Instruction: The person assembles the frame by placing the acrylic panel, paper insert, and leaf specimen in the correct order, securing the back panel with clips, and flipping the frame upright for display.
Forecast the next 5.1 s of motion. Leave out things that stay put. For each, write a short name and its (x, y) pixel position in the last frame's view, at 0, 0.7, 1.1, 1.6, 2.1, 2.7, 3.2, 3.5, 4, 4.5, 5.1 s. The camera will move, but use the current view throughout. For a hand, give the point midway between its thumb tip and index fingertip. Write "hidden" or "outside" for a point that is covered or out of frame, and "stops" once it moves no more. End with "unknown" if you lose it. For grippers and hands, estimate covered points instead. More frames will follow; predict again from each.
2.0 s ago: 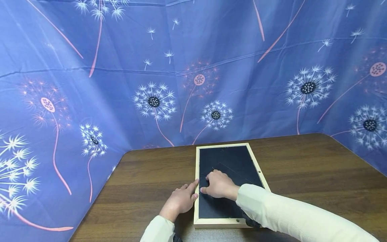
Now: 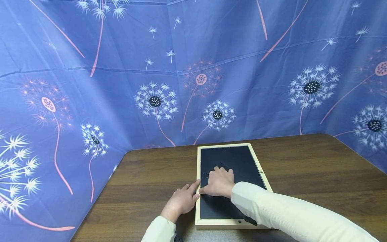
right hand: (210, 189) (210, 190) (210, 190) (211, 185) (211, 185) (213, 170) (211, 164) (210, 162) (209, 161) stops

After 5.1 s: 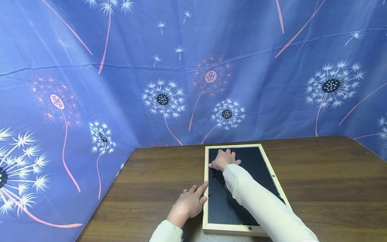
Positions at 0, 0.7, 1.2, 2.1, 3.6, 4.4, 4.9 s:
wooden picture frame with black back and stand: (241, 186) (241, 186) (241, 186) (242, 185) (255, 187) stops
left hand: (211, 192) (211, 192) (209, 187) (210, 183) (222, 185) stops
right hand: (219, 159) (222, 167) (244, 160) (273, 169) (290, 173) (289, 175) (289, 177)

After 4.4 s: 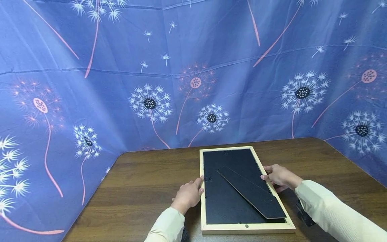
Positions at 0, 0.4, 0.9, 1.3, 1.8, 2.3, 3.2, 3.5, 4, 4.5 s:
wooden picture frame with black back and stand: (236, 186) (237, 185) (236, 186) (236, 185) (237, 186) (236, 186) (231, 172) (230, 167) (227, 160) (225, 150)
left hand: (207, 186) (206, 185) (206, 184) (205, 183) (207, 186) (208, 187) (203, 173) (201, 169) (198, 163) (195, 154)
right hand: (268, 174) (268, 176) (268, 176) (267, 176) (266, 177) (266, 177) (265, 162) (264, 158) (262, 152) (260, 144)

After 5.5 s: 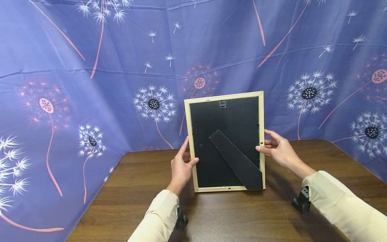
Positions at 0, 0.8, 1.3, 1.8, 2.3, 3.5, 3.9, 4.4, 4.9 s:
left hand: (197, 149) (190, 142) (187, 118) (190, 113) (193, 115) stops
right hand: (264, 139) (266, 140) (268, 141) (268, 142) (268, 142) (262, 133) (269, 138) (256, 160) (253, 168)

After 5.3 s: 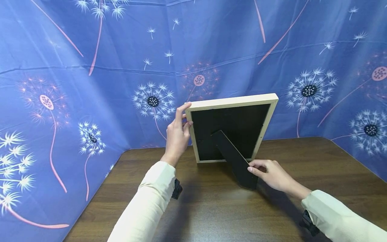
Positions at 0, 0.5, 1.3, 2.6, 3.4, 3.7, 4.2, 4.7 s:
wooden picture frame with black back and stand: (229, 134) (231, 135) (234, 136) (236, 136) stops
left hand: (194, 112) (196, 116) (199, 125) (196, 127) (193, 125) (195, 127) (200, 130) (205, 134)
right hand: (252, 171) (251, 183) (250, 191) (265, 170) (298, 119) (289, 118) (290, 116) (296, 108)

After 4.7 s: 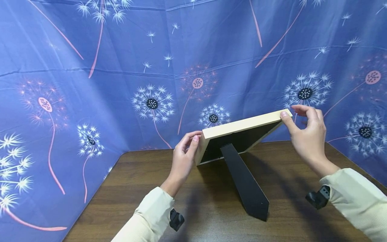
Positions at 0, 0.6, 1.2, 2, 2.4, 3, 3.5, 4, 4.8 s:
wooden picture frame with black back and stand: (236, 138) (236, 139) (240, 140) (241, 142) (243, 142) (243, 143) (239, 145) (238, 146) (238, 158)
left hand: (204, 135) (205, 144) (218, 152) (221, 160) (233, 167) (236, 169) (244, 175) (247, 176) (202, 152)
right hand: (293, 110) (274, 119) (280, 112) (268, 119) (275, 114) (269, 126) (274, 123) (273, 128) (281, 119)

